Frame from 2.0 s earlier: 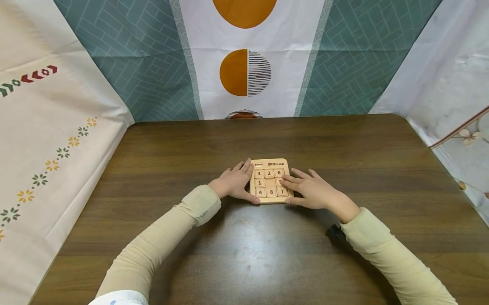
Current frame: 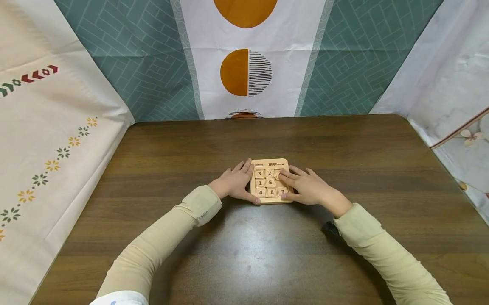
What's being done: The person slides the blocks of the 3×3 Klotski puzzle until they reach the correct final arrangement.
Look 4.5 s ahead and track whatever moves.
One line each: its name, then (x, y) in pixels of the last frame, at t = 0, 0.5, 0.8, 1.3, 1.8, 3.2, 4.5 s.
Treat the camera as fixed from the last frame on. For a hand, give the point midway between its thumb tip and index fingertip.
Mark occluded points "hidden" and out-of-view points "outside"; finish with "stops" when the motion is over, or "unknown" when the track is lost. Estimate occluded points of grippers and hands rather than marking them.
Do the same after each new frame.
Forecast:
wooden tile number 3: (260, 174) (260, 174) (260, 174) (260, 174) (260, 174) (259, 174) (270, 173)

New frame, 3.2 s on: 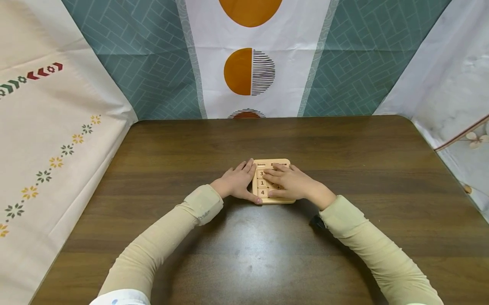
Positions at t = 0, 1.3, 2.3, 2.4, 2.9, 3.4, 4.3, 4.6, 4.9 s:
wooden tile number 1: (262, 183) (262, 183) (263, 182) (263, 182) (262, 178) (262, 173) stops
wooden tile number 3: (261, 174) (273, 173) stops
right hand: (263, 184) (272, 184) (264, 195) (264, 194) (263, 191) (263, 184) unknown

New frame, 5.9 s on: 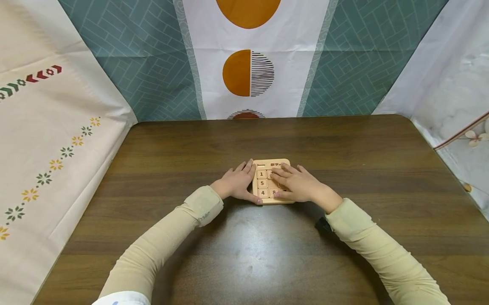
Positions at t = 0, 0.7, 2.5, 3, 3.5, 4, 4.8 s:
wooden tile number 2: (282, 173) (282, 173) (272, 174) stops
right hand: (270, 185) (270, 189) (270, 186) (272, 186) (279, 194) (280, 195) (279, 187)

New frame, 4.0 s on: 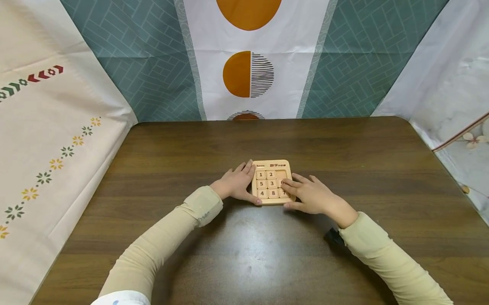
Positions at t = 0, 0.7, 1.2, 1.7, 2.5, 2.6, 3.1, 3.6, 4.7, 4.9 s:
wooden tile number 5: (261, 184) (261, 184) (261, 184) (261, 184) (261, 184) (261, 184) (261, 184) (262, 183) (272, 183) (272, 183)
wooden tile number 6: (282, 183) (280, 175) stops
right hand: (280, 195) (279, 187) (275, 189) (271, 195) (280, 195) (281, 195) (271, 196) (263, 197) (265, 204) (264, 204)

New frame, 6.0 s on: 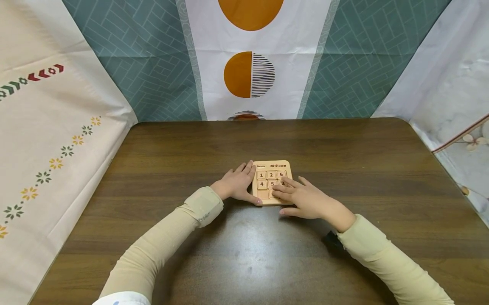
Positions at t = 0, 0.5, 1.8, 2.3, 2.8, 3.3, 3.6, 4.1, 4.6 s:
wooden tile number 3: hidden hidden hidden (283, 184) (283, 184) (282, 184) (283, 188) (284, 194) (284, 194)
wooden tile number 7: (285, 194) (285, 194) (285, 194) (284, 193) (275, 194) stops
wooden tile number 8: (273, 194) (273, 193) (263, 194) stops
right hand: (273, 203) (274, 206) (276, 195) (287, 205) (278, 208) (279, 197) (281, 199) (282, 207) (281, 186)

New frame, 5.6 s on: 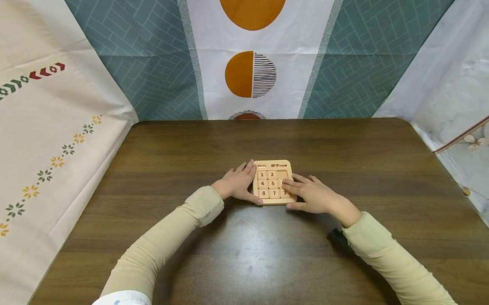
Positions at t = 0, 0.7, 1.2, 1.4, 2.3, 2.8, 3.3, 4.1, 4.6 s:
wooden tile number 2: (272, 175) (272, 175) (272, 174) (274, 174) (282, 173) stops
wooden tile number 7: (274, 193) (274, 193) (274, 193) (274, 193) (274, 193) (274, 193) (274, 192) (273, 184) (274, 183)
right hand: (282, 195) (273, 191) (272, 187) unknown

